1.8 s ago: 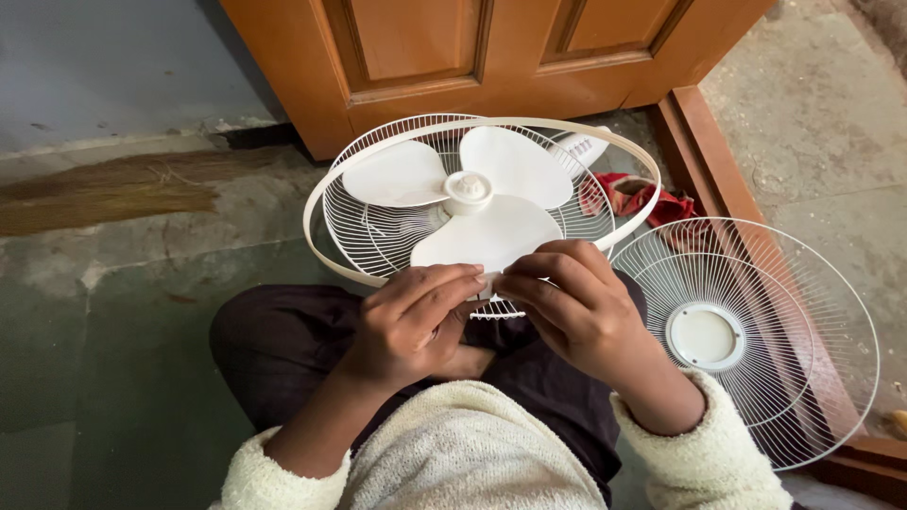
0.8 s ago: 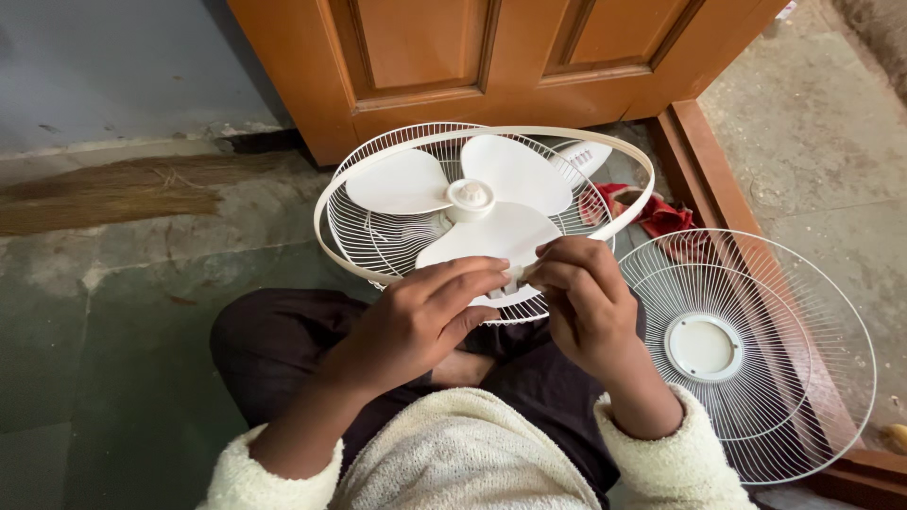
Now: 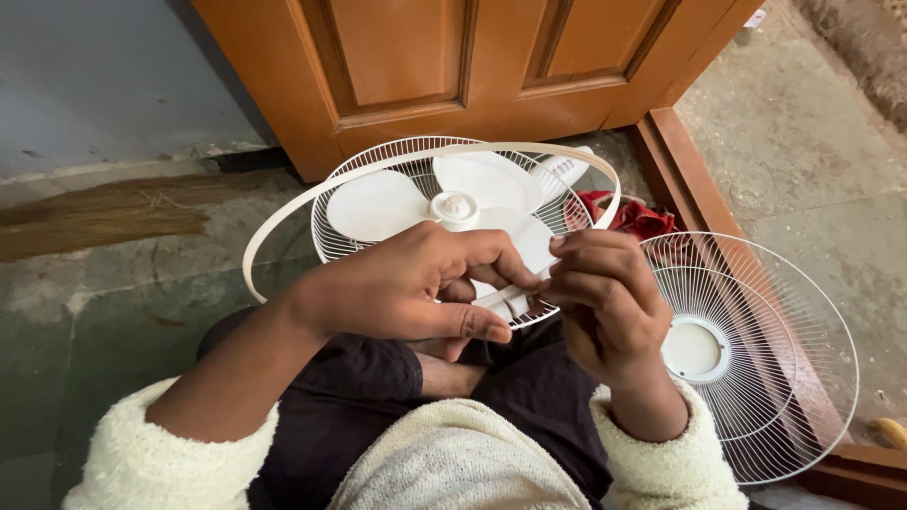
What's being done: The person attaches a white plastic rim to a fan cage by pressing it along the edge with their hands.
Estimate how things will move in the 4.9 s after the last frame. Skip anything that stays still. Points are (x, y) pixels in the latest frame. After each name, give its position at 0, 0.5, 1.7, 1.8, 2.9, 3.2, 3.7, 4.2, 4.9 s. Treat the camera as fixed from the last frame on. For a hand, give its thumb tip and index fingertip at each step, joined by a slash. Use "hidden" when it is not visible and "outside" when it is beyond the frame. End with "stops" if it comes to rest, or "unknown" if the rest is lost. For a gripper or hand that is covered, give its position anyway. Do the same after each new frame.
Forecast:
white plastic fan rim: (432, 150) (444, 152) (452, 152) (452, 150) (435, 151) (436, 145) (432, 124) (432, 113) (436, 106)
left hand: (506, 333)/(529, 293) (502, 339)/(531, 289) (498, 352)/(514, 306) (497, 345)/(508, 299) (500, 326)/(507, 279) (503, 318)/(503, 277) (489, 300)/(489, 271) (475, 266)/(474, 240) (463, 247)/(465, 223)
right hand: (556, 290)/(554, 281) (547, 286)/(553, 285) (518, 313)/(536, 294) (522, 311)/(537, 286) (524, 285)/(539, 271) (518, 280)/(526, 260) (504, 283)/(510, 259) (488, 254)/(489, 238) (484, 239)/(489, 214)

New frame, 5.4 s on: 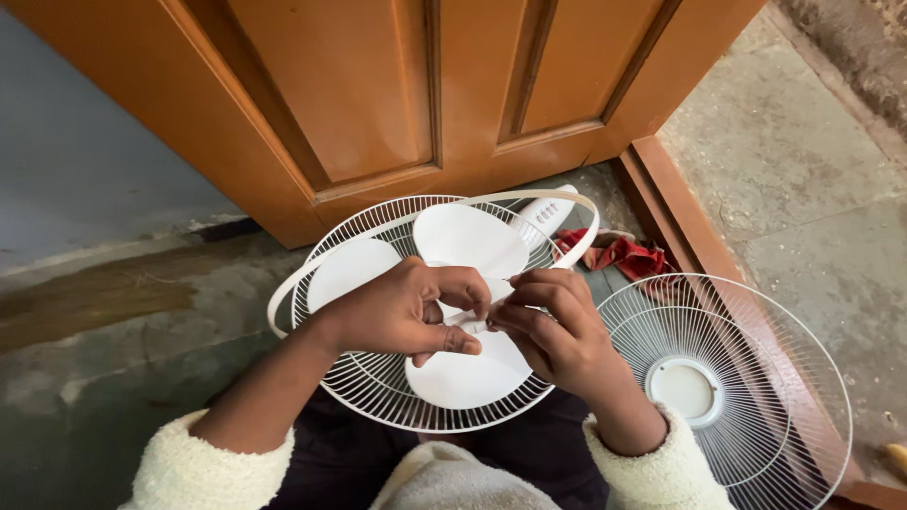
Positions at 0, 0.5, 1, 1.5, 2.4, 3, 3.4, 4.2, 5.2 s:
white plastic fan rim: (429, 211) (456, 217) (447, 206) (430, 207) (425, 205) (417, 206) (411, 207) (412, 206) (364, 298)
left hand: (479, 351)/(474, 322) (520, 346)/(508, 316) (514, 339)/(503, 313) (484, 366)/(478, 335) (458, 362)/(456, 329) (458, 366)/(454, 334) (460, 368)/(457, 334) (463, 365)/(461, 330) (487, 364)/(407, 358)
right hand: (496, 324)/(499, 308) (532, 334)/(532, 308) (532, 336)/(521, 306) (508, 333)/(508, 315) (486, 348)/(484, 329) (478, 341)/(476, 323) (481, 351)/(479, 328) (485, 344)/(486, 326) (485, 318)/(493, 305)

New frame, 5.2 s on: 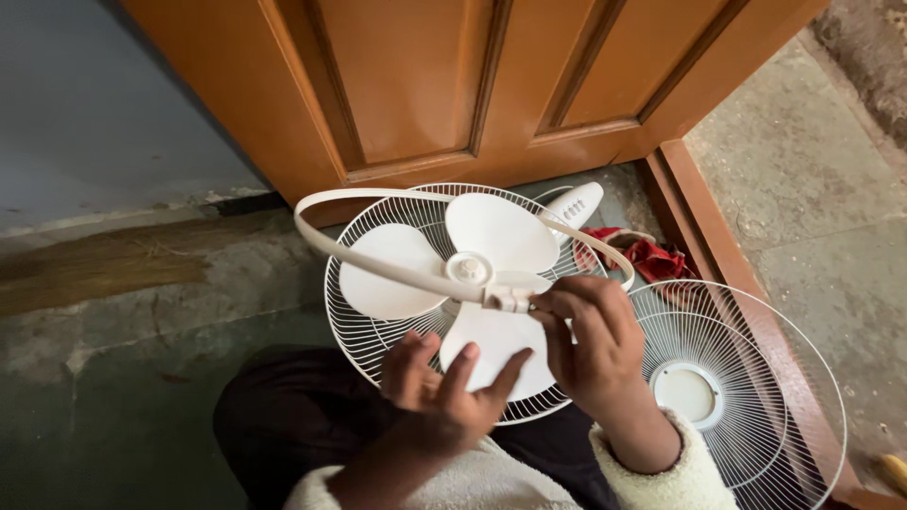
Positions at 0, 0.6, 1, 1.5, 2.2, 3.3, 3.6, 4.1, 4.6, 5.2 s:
white plastic fan rim: (418, 279) (445, 218) (459, 220) (456, 241) (517, 141) (543, 143) (557, 131) (546, 155) (509, 201) (435, 245)
left hand: (533, 350)/(470, 339) (574, 283)/(517, 246) (574, 286)/(557, 262) (552, 285)/(528, 243) (615, 232)/(604, 135) (686, 247)/(612, 146) (691, 241)/(634, 143) (680, 267)/(644, 174) (610, 271)/(629, 225) (497, 291)/(475, 262)
right hand: (535, 305)/(549, 293) (563, 278)/(569, 264) (588, 281)/(596, 273) (568, 286)/(582, 267) (649, 206)/(661, 202) (662, 218)/(668, 203) (674, 221)/(694, 202) (663, 236)/(684, 217) (624, 273)/(645, 256) (518, 284)/(532, 258)

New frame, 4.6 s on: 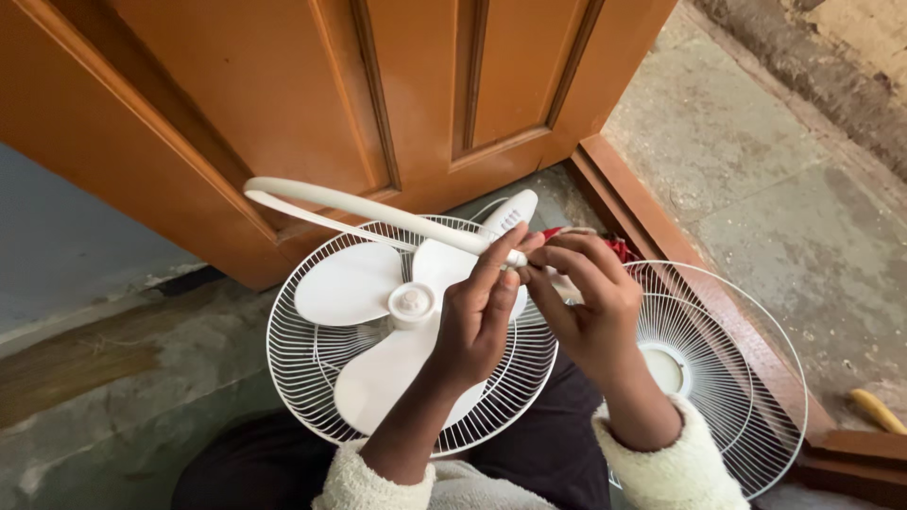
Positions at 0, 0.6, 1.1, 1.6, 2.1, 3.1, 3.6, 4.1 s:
white plastic fan rim: (404, 221) (349, 275) (344, 296) (363, 300) (363, 285) (342, 281) (344, 294) (338, 290)
left hand: (510, 272)/(522, 224) (415, 309)/(392, 284) (403, 283)/(427, 279) (410, 287)/(456, 291) (413, 284)/(464, 301) (417, 292)/(464, 315) (425, 306)/(467, 323) (425, 301)/(466, 317)
right hand: (526, 271)/(539, 252) (443, 297)/(445, 271) (441, 307)/(445, 293) (446, 321)/(458, 308) (457, 322)/(465, 315) (472, 334)/(477, 323) (472, 345)/(480, 325) (470, 341)/(481, 330)

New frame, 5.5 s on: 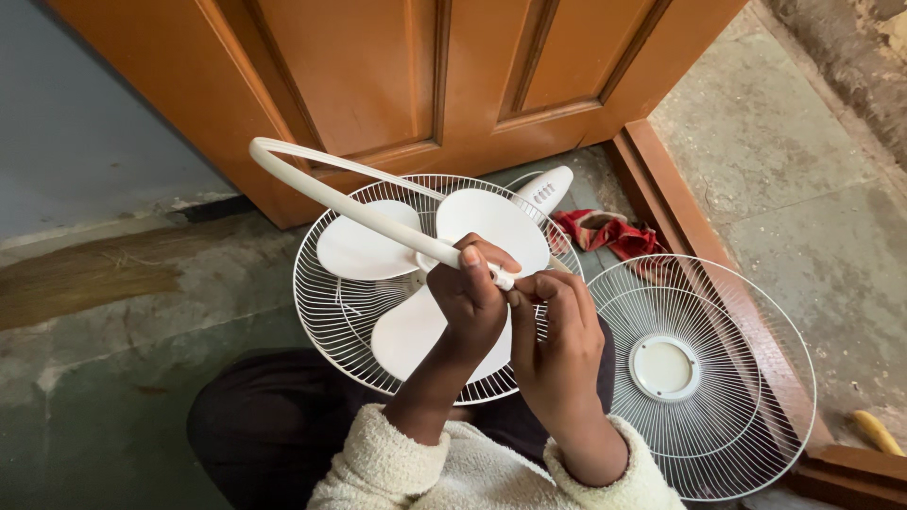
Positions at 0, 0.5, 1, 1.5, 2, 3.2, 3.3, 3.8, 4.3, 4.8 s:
left hand: (471, 246)/(509, 273) (468, 244)/(506, 271) (470, 248)/(509, 274) (474, 249)/(510, 275) (475, 249)/(511, 274) (475, 247)/(512, 273) (475, 246)/(512, 272) (478, 245)/(515, 271) (477, 244)/(513, 270) (492, 250)/(521, 269)

